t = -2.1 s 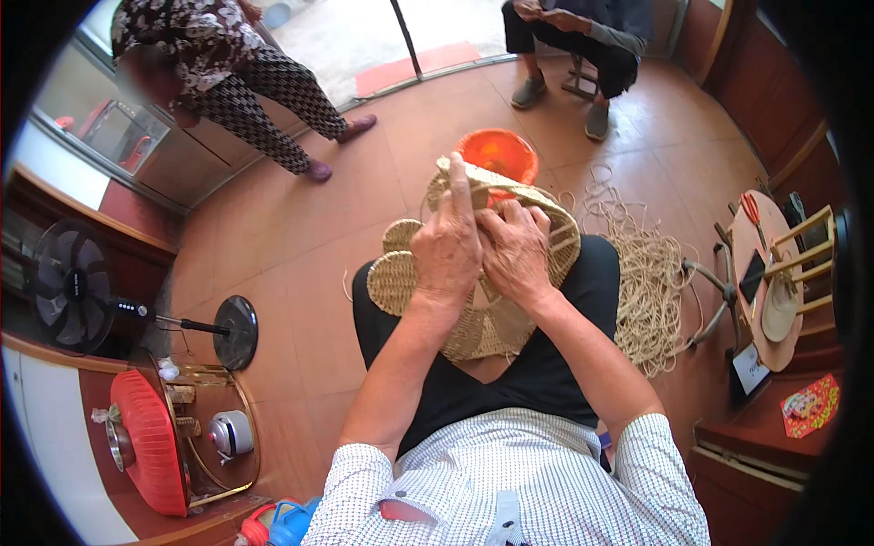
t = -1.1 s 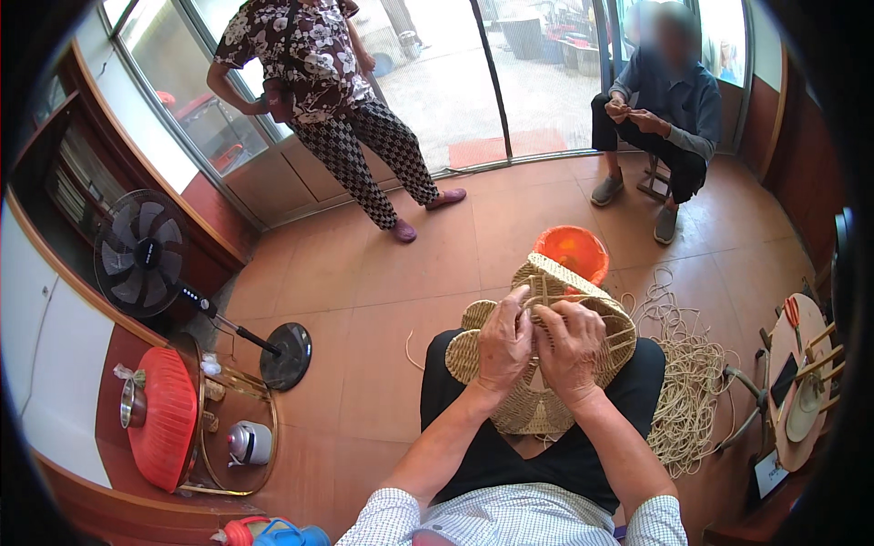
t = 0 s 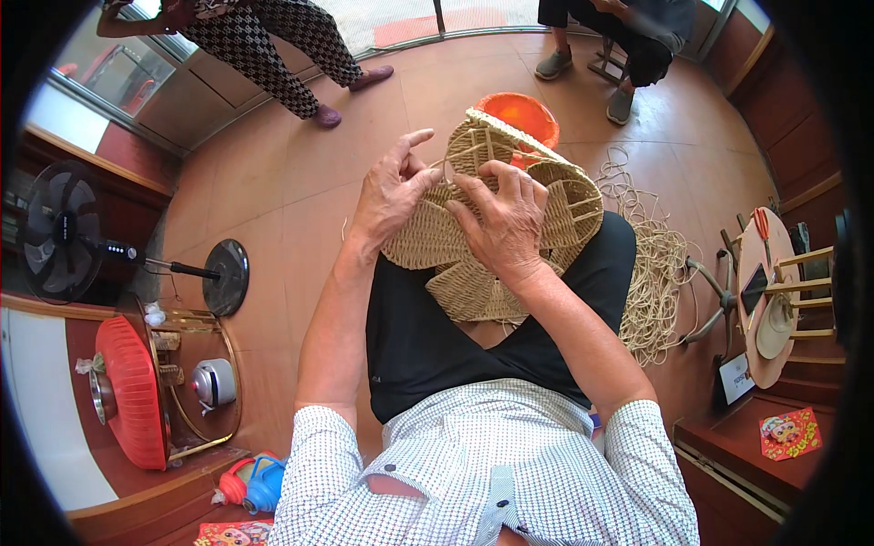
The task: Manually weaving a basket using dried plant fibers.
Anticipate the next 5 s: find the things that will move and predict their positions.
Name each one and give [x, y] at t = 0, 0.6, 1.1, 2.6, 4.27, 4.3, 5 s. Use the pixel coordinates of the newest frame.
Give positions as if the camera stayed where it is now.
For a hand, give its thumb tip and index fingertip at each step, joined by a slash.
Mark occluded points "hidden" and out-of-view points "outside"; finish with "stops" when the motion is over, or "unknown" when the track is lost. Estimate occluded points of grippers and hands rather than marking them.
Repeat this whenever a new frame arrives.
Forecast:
dried fiber weaving strand: [448, 164] [358, 205] [283, 275] [412, 188] [438, 159] [437, 159] [502, 160]
left hand: [438, 174]/[430, 137] [308, 222]/[305, 191] [232, 252]/[228, 257] [368, 214]/[370, 191] [476, 180]/[472, 176] [475, 181]/[474, 176] [486, 182]/[479, 170]
right hand: [459, 208]/[461, 175] [443, 201]/[448, 195] [447, 185]/[457, 181] [442, 199]/[444, 190] [493, 171]/[476, 127] [493, 172]/[475, 125] [528, 163]/[535, 154]

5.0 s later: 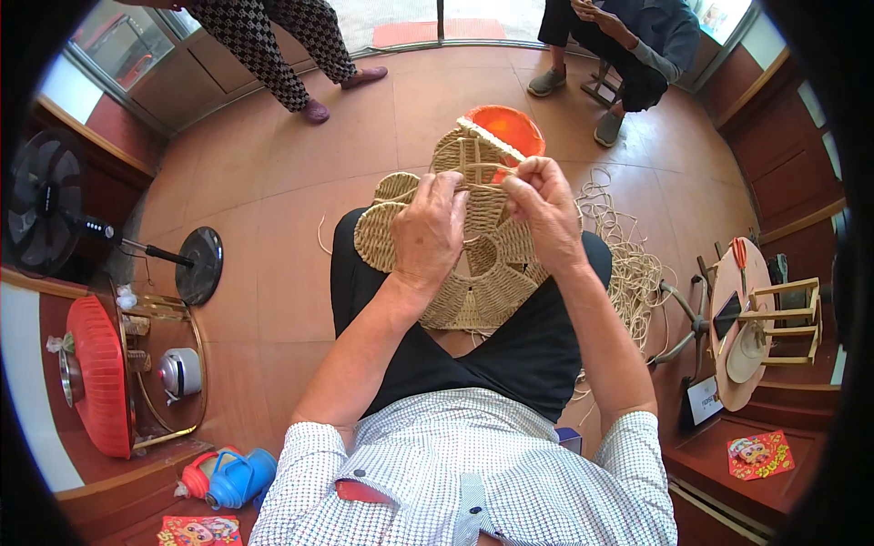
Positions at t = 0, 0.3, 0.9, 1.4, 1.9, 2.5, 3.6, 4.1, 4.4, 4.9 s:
dried fiber weaving strand: [485, 171] [575, 145] [414, 149] [410, 127] [611, 183] [609, 220] [513, 163] [503, 175] [563, 167] [602, 165]
left hand: [466, 191]/[461, 179] [492, 184]/[485, 182] [500, 197]/[496, 182] [499, 197]/[501, 182] [524, 190]/[519, 181] [522, 197]/[521, 192] [498, 199]/[500, 184] [497, 200]/[495, 183] [521, 190]/[515, 177] [494, 175]/[484, 178]
right hand: [510, 176]/[519, 168] [621, 145]/[622, 140] [531, 193]/[524, 180] [514, 172]/[512, 173] [684, 208]/[664, 212] [677, 233]/[673, 248] [536, 217]/[531, 197] [517, 178]/[510, 180] [610, 179]/[598, 184] [673, 191]/[663, 180]

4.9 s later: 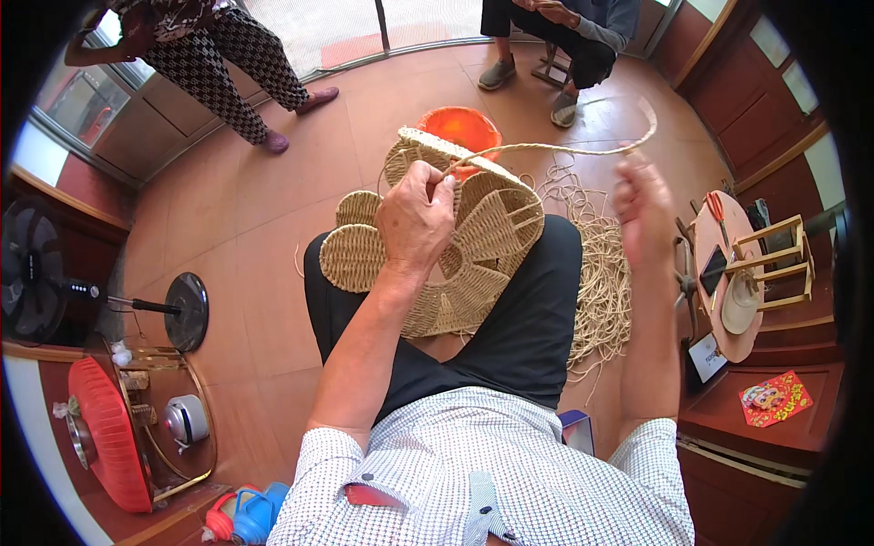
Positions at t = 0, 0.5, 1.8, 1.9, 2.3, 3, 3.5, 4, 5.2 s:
dried fiber weaving strand: [553, 147] [448, 147] [482, 150] [469, 154] [456, 163] [419, 170] [413, 169] [377, 185] [279, 230]
left hand: [447, 178]/[438, 183] [430, 178]/[422, 181] [440, 172]/[433, 117] [443, 176]/[442, 125] [418, 185]/[416, 149] [372, 176]/[370, 170] [407, 178]/[399, 145] [370, 195]/[368, 158] [247, 199]/[266, 197]
right hand: [630, 159]/[619, 150] [462, 202]/[455, 178] [441, 193]/[443, 185] [443, 194]/[448, 189] [439, 204]/[447, 181] [411, 219]/[407, 189] [412, 228]/[405, 190] [403, 216]/[402, 187] [393, 191]/[402, 188]

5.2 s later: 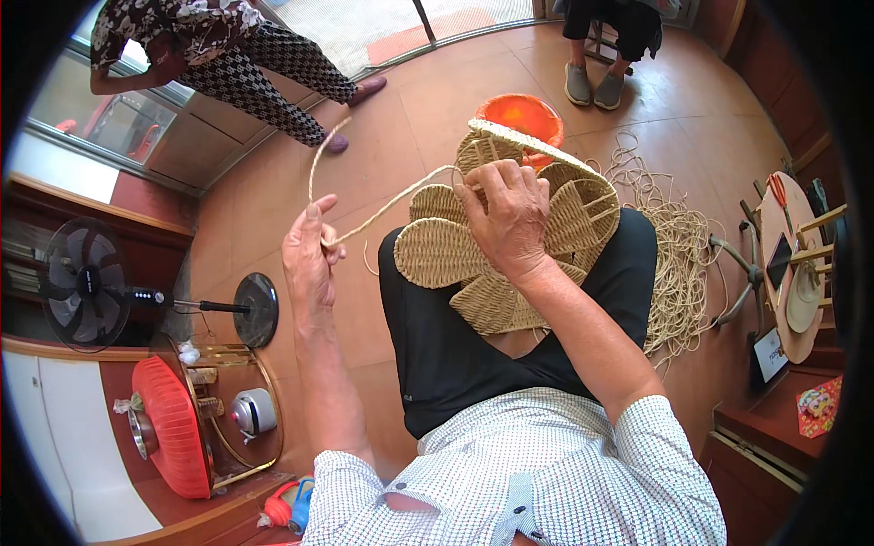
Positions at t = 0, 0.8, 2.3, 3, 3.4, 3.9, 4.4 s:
dried fiber weaving strand: [348, 232] [452, 190] [440, 237] [441, 216] [449, 211] [463, 209] [548, 136]
left hand: [313, 203]/[332, 199] [418, 163]/[424, 142] [479, 185]/[474, 183] [489, 187]/[493, 178] [496, 193]/[502, 179] [497, 191]/[495, 179] [510, 180]/[512, 176]
right hand: [463, 187]/[472, 184] [462, 207]/[467, 192] [513, 168]/[523, 167] [508, 172]/[500, 152] [497, 175]/[501, 161] [496, 178]/[507, 177] [610, 128]/[601, 147]

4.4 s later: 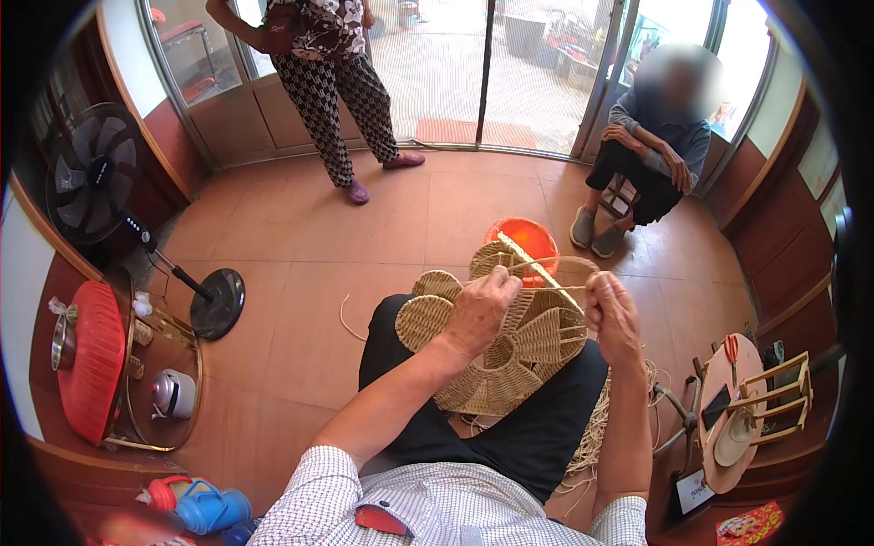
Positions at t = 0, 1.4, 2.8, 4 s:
dried fiber weaving strand: [553, 266] [429, 329] [496, 342] [517, 278]
left hand: [508, 290]/[511, 287] [520, 300]/[525, 285] [516, 274]/[508, 276] [545, 302]/[546, 290]
right hand: [602, 274]/[590, 286] [540, 284]/[538, 285] [527, 282]/[540, 273] [564, 288]/[566, 282]

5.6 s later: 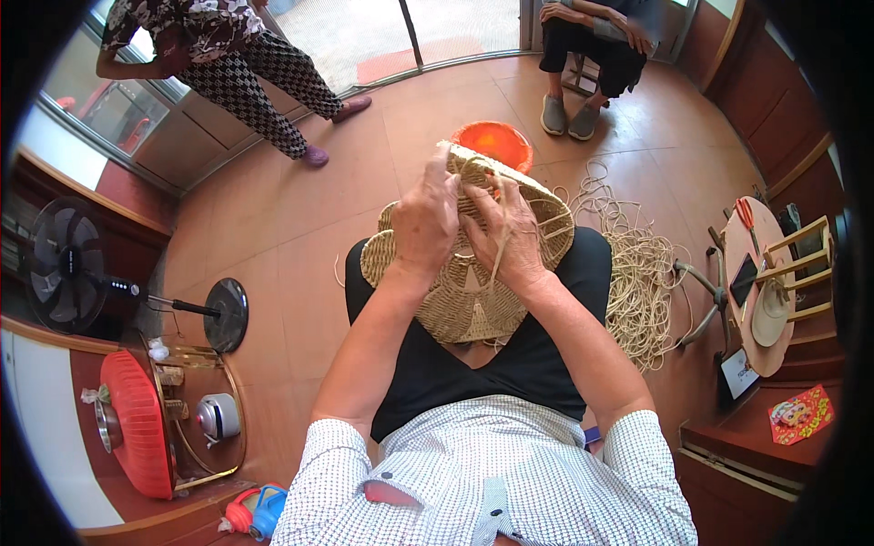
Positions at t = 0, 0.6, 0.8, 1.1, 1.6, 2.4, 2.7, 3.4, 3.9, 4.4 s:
dried fiber weaving strand: [503, 225] [497, 219] [499, 222] [500, 217] [513, 219] [442, 194] [401, 185] [403, 175] [427, 182] [398, 192]
left hand: [456, 179]/[447, 147] [473, 193]/[444, 131] [477, 192]/[455, 132] [474, 189]/[456, 131] [469, 192]/[461, 152] [413, 196]/[417, 182] [366, 202]/[366, 185] [359, 137]/[374, 127] [428, 173]/[417, 142] [377, 204]/[379, 187]
right hand: [470, 216]/[471, 182] [467, 216]/[469, 191] [471, 215]/[476, 193] [474, 211]/[476, 191] [478, 214]/[478, 193] [468, 224]/[453, 195] [476, 206]/[473, 174] [441, 226]/[435, 193] [432, 227]/[433, 197] [428, 223]/[433, 195]

